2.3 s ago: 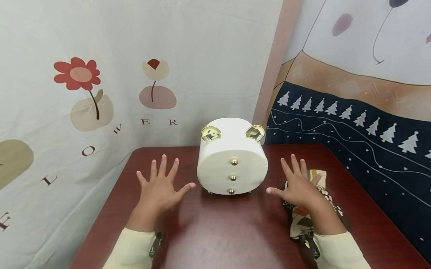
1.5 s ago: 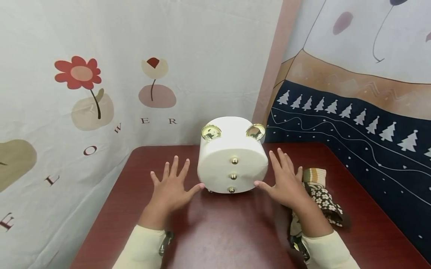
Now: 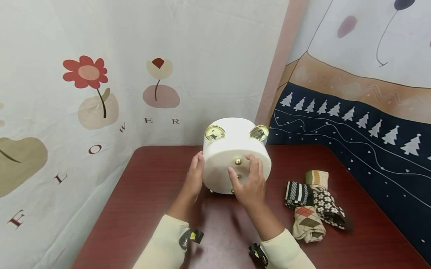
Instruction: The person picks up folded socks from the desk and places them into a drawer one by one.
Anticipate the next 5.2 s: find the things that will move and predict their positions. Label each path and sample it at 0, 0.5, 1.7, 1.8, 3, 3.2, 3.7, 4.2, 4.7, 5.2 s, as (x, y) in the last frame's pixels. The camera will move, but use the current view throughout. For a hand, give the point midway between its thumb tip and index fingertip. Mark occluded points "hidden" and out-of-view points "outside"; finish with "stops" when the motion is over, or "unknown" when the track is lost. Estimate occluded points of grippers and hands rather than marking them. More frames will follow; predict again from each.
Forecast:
white arched drawer with gold knob: (237, 158) (237, 157) (239, 171) (240, 173) (240, 182) stops
right hand: (232, 162) (231, 161) (234, 179) (234, 182) (236, 194) (240, 196) (277, 203) (291, 213) (293, 215) (292, 219)

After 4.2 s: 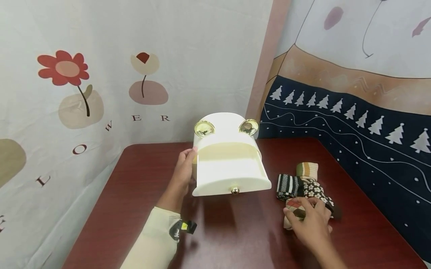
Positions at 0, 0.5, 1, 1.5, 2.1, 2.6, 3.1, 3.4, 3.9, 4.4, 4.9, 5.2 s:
beige argyle folded socks: (296, 212) (296, 214) (295, 215) (295, 216) (297, 219) (299, 207) (294, 184) (289, 170) (274, 151) (245, 148) (224, 155) (217, 159)
right hand: (282, 206) (285, 207) (284, 211) (284, 213) (287, 216) (286, 203) (282, 181) (278, 168) (264, 148) (234, 143) (212, 153) (204, 160)

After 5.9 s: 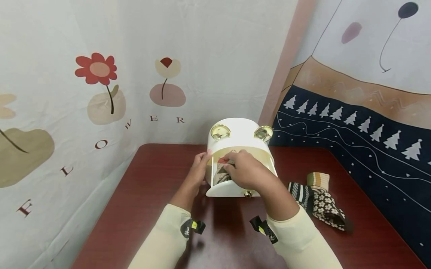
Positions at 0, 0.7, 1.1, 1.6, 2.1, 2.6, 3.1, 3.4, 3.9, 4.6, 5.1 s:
black and white striped folded socks: (300, 195) (300, 195) (300, 195) (300, 195) (300, 195) (300, 195) (300, 195) (300, 195) (299, 195) (294, 195) (292, 196)
right hand: (218, 165) (218, 165) (233, 155) (260, 145) (281, 145) (291, 160) (293, 171) (293, 175) (290, 184) (289, 190) (286, 191)

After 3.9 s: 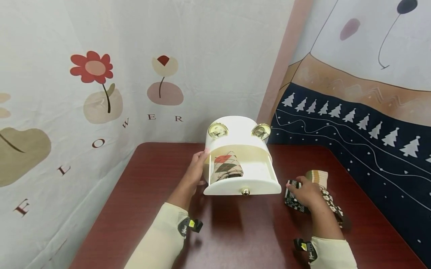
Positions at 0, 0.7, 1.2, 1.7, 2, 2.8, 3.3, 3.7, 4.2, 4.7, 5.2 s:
black and white striped folded socks: (294, 195) (289, 195) (287, 195) (285, 196) (285, 195) (293, 175) (295, 162) (283, 156) (265, 160) (254, 163) (253, 162)
right hand: (288, 182) (287, 188) (284, 189) (279, 189) (279, 189) (289, 171) (293, 158) (280, 154) (263, 157) (255, 161) (251, 164)

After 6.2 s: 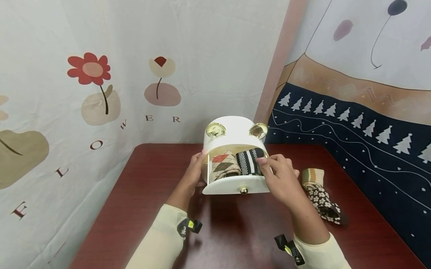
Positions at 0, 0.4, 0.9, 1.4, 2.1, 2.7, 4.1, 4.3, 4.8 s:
white arched drawer with gold knob: (240, 182) (240, 182) (240, 182) (240, 182) (241, 181) (239, 175) (238, 159) (237, 158) (237, 154)
right hand: (253, 160) (257, 161) (253, 175) (244, 188) (237, 191) (234, 184) (232, 165) (232, 163) (231, 159)

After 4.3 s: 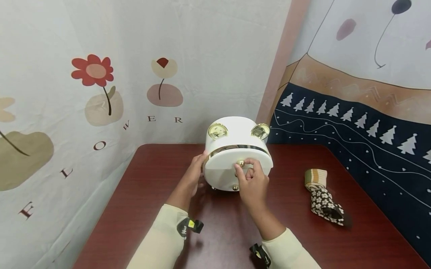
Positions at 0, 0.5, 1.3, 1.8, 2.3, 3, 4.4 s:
white rectangular drawer with gold knob: (229, 176) (229, 176) (229, 176) (229, 176) (237, 173) (238, 177) (241, 190)
right hand: (234, 164) (233, 160) (233, 162) (232, 171) (231, 174) (232, 182) (234, 200)

